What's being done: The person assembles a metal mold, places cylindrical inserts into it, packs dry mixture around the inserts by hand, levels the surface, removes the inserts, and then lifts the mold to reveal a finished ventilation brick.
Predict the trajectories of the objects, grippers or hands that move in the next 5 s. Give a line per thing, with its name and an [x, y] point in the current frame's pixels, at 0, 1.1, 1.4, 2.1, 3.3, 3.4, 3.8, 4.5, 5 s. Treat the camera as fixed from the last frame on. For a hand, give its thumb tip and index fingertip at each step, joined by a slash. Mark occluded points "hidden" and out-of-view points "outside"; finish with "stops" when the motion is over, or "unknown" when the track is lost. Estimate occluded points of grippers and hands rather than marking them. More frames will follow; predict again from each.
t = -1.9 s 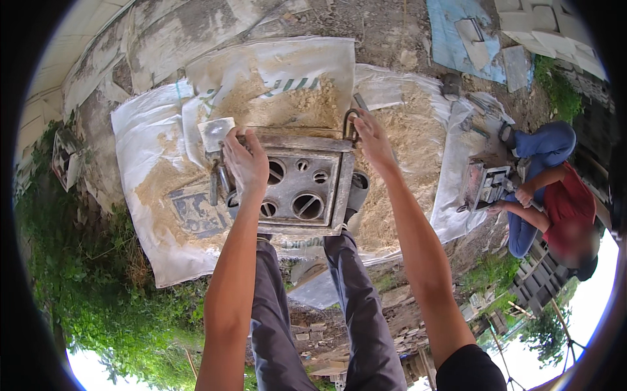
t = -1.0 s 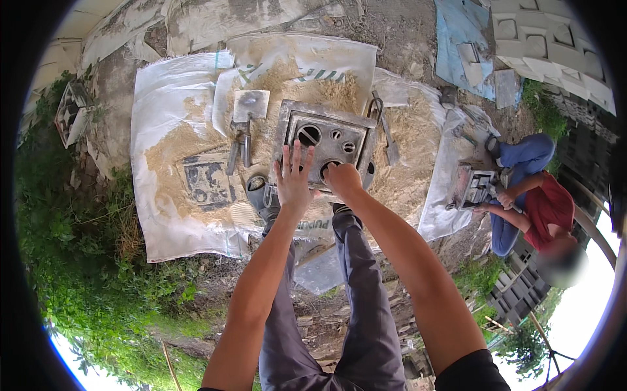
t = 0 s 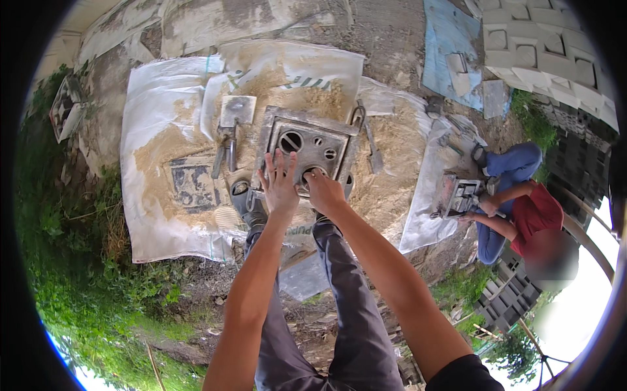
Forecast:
flat metal paddle with long handle: [372, 148] [372, 148] [372, 148] [370, 164] [341, 150] [342, 150] [338, 152] [349, 213] [337, 214]
left hand: [293, 182]/[294, 153] [246, 149]/[239, 140] [349, 160]/[351, 151] [366, 161]/[363, 161] [287, 175]/[263, 169] [290, 176]/[265, 170] [290, 175]/[263, 170] [277, 173]/[252, 149] [275, 185]/[262, 148]
right hand: [313, 181]/[312, 177] [288, 161]/[287, 154] [383, 168]/[384, 166] [374, 173]/[379, 165] [343, 156]/[341, 149] [346, 154]/[343, 147] [336, 160]/[341, 149] [352, 196]/[345, 205] [344, 196]/[335, 205]

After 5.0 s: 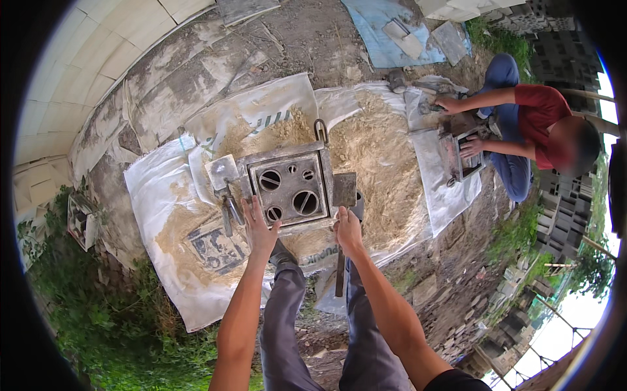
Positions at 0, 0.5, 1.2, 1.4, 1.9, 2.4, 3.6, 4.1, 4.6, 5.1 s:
flat metal paddle with long handle: [343, 225] [342, 229] [321, 195] [316, 178] [305, 175] [305, 169] [302, 173] [297, 176] [307, 173] [309, 172]
left hand: [280, 222]/[254, 195] [283, 226]/[258, 200] [291, 207]/[258, 199] stops
right hand: [343, 206]/[339, 218] [343, 210]/[339, 223] [329, 191]/[337, 188] [325, 178]/[329, 168] [322, 169]/[316, 164] [320, 165]/[313, 158] [316, 171]/[310, 163] [311, 174]/[307, 166] [317, 172]/[315, 165] [318, 176]/[316, 166]

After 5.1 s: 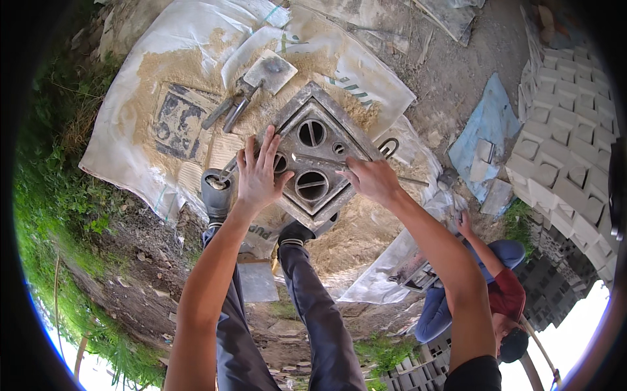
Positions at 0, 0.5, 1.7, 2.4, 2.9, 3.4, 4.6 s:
flat metal paddle with long handle: [357, 168] [363, 168] [351, 161] [363, 159] [371, 162] [374, 211] hidden
left hand: [287, 172]/[274, 134] [287, 171]/[275, 132] [280, 171]/[271, 142] [280, 171]/[274, 147] [278, 168]/[273, 145] [328, 185]/[331, 166] [294, 202]/[300, 178]
right hand: [341, 174]/[348, 165] [342, 172]/[351, 165] [336, 164]/[346, 155] [350, 165]/[360, 155] [358, 168]/[368, 161] [376, 197]/[371, 203] [301, 186]/[304, 187]

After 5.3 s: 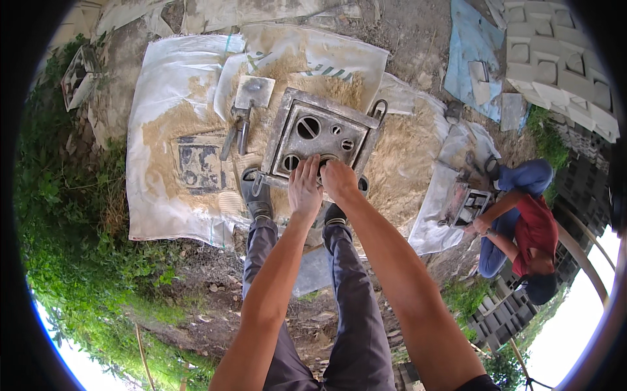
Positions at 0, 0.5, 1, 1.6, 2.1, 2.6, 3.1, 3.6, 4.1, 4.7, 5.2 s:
large metal cylinder insert with crossbar: [327, 166] [327, 167] [324, 173] [347, 199] [352, 235] [291, 231] [233, 224] [233, 193] [240, 182] stops
left hand: [321, 182]/[316, 154] [318, 177]/[314, 154] [319, 176]/[311, 157] [314, 181]/[310, 162] [325, 227]/[324, 233] [286, 219]/[299, 223] [226, 214]/[241, 216] [233, 185]/[244, 187] [250, 198]/[246, 192] [296, 182]/[291, 174] [289, 175]/[276, 137]
right hand: [324, 173]/[327, 175] [325, 177]/[326, 177] [321, 181]/[324, 182] [350, 214]/[351, 214] [359, 250]/[357, 245] [295, 251]/[295, 242] [238, 223]/[243, 210] [238, 186]/[247, 180] [258, 197]/[268, 181] [332, 183]/[331, 186] [290, 169]/[292, 162]

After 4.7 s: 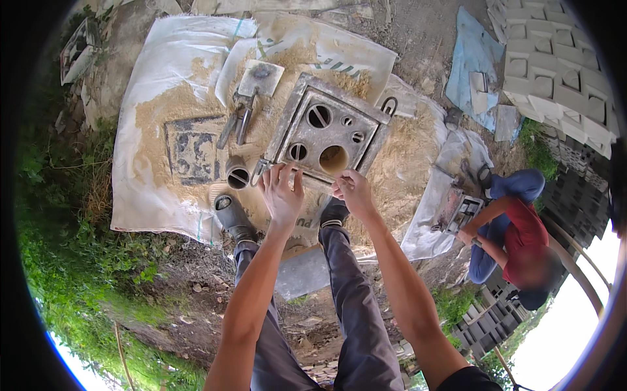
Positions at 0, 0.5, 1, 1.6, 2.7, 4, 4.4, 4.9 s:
medium metal cylinder insert with crossbar: [319, 116] [319, 116] [319, 116] [316, 119] [317, 122] [258, 212] [212, 196] [216, 163]
left hand: [299, 175]/[295, 166] [290, 168]/[282, 125] [308, 156]/[303, 106] [316, 159]/[299, 107] [316, 157]/[305, 104] [247, 200]/[262, 203] [206, 187]/[216, 188] [207, 170]/[214, 166]
right hand: [337, 179]/[334, 182] [292, 162]/[294, 155] [323, 116]/[325, 114] [305, 125]/[314, 124] [305, 127]/[318, 129] [259, 231]/[267, 227] [210, 212]/[212, 203] [216, 187]/[217, 164]

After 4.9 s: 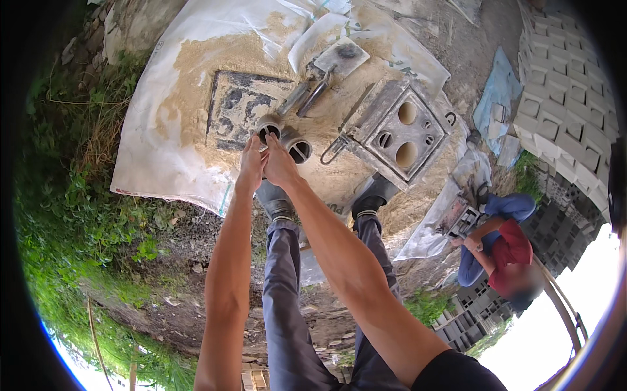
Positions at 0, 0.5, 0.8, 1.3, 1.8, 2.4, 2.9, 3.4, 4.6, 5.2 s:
small metal cylinder insert with crossbar: [384, 140] [384, 140] [384, 140] [375, 141] [373, 144] [389, 144] [380, 172] [247, 159] [273, 148] [273, 148]
left hand: [257, 136]/[259, 134] [349, 157]/[340, 123] [362, 152]/[371, 111] [355, 157]/[376, 116] [357, 147]/[373, 120] [359, 152]/[374, 119] [315, 162]/[316, 168] [246, 159]/[250, 161] [390, 168]/[398, 122] [390, 169]/[398, 122]
right hand: [266, 158]/[271, 132] [376, 156]/[371, 154] [371, 146]/[371, 138] [366, 137]/[364, 138] [368, 139]/[365, 142] [379, 146]/[380, 152] [368, 185]/[365, 189] [249, 180]/[248, 171] [416, 138]/[416, 131] [415, 141]/[419, 129]

